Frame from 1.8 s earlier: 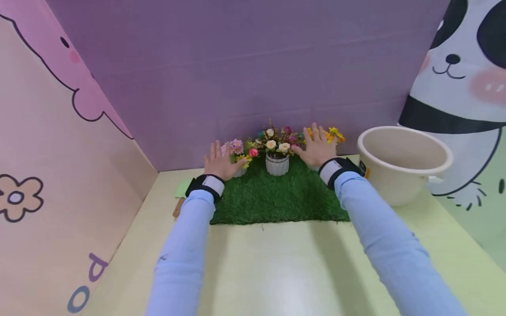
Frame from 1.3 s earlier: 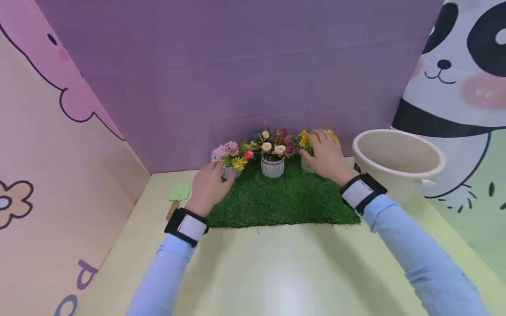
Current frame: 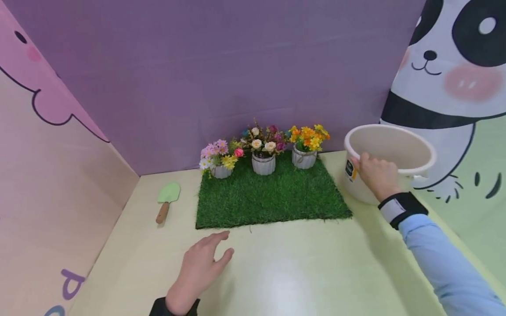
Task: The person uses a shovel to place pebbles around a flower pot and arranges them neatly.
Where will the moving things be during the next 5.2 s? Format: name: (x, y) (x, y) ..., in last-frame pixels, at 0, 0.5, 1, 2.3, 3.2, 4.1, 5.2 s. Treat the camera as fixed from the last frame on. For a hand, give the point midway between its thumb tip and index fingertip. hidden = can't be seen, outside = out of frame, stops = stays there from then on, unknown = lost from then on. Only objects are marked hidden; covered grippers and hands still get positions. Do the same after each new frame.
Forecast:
white plastic bucket: (387, 164) (402, 182) (415, 204) (351, 223) (339, 226) (288, 233) (208, 241)
left hand: (232, 242) (239, 243) (245, 244) (269, 230) (301, 231) (243, 242) (155, 252)
right hand: (362, 165) (374, 186) (381, 212) (340, 260) (365, 183) (307, 189) (235, 197)

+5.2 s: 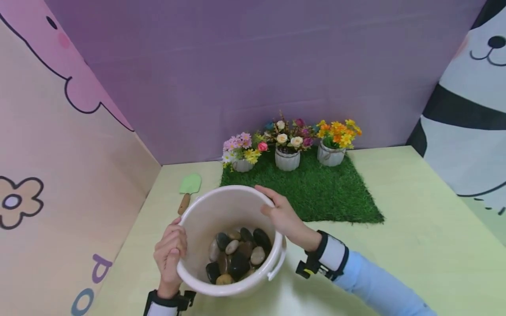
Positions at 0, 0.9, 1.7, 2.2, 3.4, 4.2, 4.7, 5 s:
green shovel with wooden handle: (188, 191) (188, 191) (189, 193) (189, 188) (290, 307) (286, 239) (236, 219) (237, 220)
left hand: (179, 250) (174, 182) (183, 192) (183, 186) (265, 281) (239, 259) (219, 282) (214, 276)
right hand: (260, 196) (276, 189) (327, 217) (323, 217) (271, 296) (283, 240) (255, 210) (253, 211)

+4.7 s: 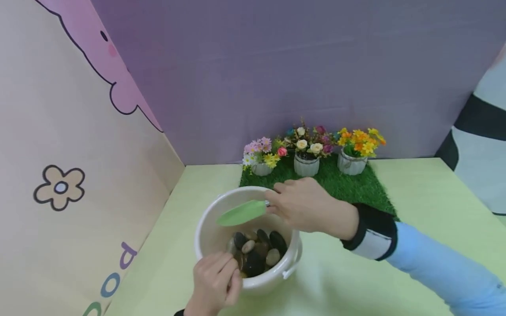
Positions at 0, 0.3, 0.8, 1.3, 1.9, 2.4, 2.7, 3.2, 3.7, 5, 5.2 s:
green shovel with wooden handle: (255, 208) (254, 216) (255, 216) (252, 220) (264, 232) (272, 241) (271, 245) (266, 252) (263, 253) (253, 250) (247, 244)
yellowish tan pebble: (240, 274) (240, 274) (240, 274) (240, 274) (240, 274) (240, 274) (240, 274) hidden hidden (227, 263) (223, 259)
dark oval pebble: hidden hidden hidden hidden hidden hidden hidden hidden (250, 253) (238, 251) (231, 244)
left hand: (235, 272) (230, 266) (217, 200) (230, 199) (228, 201) stops

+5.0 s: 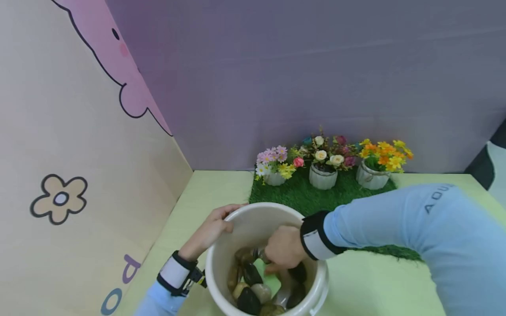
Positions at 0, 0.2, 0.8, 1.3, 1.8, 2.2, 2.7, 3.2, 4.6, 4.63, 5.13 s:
white plastic bucket: (266, 263) (265, 263) (264, 261) (263, 260) (263, 260) (262, 261) (261, 261) (259, 262) stops
green shovel with wooden handle: (267, 272) (262, 266) (260, 266) (256, 244) (270, 231) (298, 207) (331, 199) (365, 197) (393, 210) (392, 209) (402, 208)
yellowish tan pebble: (240, 291) (237, 288) (236, 282) (229, 259) (244, 240) (274, 211) (305, 200) (339, 192) (370, 201) stops
dark oval pebble: (251, 274) (245, 266) (244, 262) (241, 236) (259, 223) (290, 200) (323, 191) (358, 188) (388, 203) stops
right hand: (277, 268) (274, 264) (275, 261) (273, 245) (290, 234) (321, 213) (352, 207) (384, 206) (403, 220) (404, 220) (412, 216)

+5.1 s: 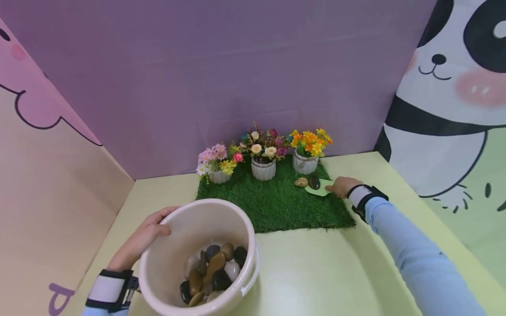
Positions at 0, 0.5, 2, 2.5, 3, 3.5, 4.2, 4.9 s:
green shovel with wooden handle: (326, 187) (332, 189) hidden (230, 254) (228, 268) (223, 273) (209, 266) (201, 262)
brown oval pebble: hidden hidden hidden hidden hidden hidden (181, 289) (170, 285)
round whitish pebble: hidden hidden hidden hidden (208, 280) (201, 274) (191, 271) (184, 263)
right hand: (334, 192) (344, 192) (222, 226) (231, 244) (234, 262) (236, 267) (222, 265) (219, 260)

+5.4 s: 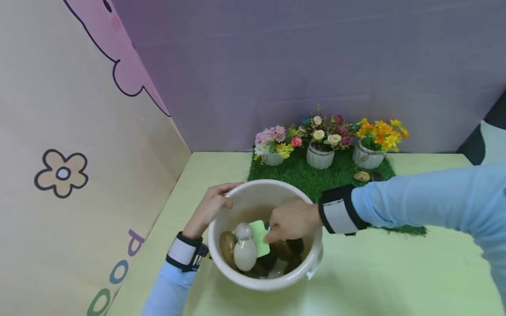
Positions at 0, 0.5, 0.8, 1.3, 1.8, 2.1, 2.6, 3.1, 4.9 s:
green shovel with wooden handle: (259, 237) (256, 237) (256, 234) (265, 224) (294, 190) (316, 171) (342, 170) (342, 181) hidden
brown oval pebble: (228, 247) (227, 243) (226, 240) (236, 225) (266, 186) (289, 166) (319, 164) (320, 176) (312, 180)
round whitish pebble: (243, 232) (242, 234) (242, 231) (254, 219) (285, 184) (308, 165) (335, 164) (333, 177) (324, 179)
right hand: (277, 240) (275, 238) (275, 233) (285, 224) (316, 196) (335, 179) (360, 176) (354, 186) unknown

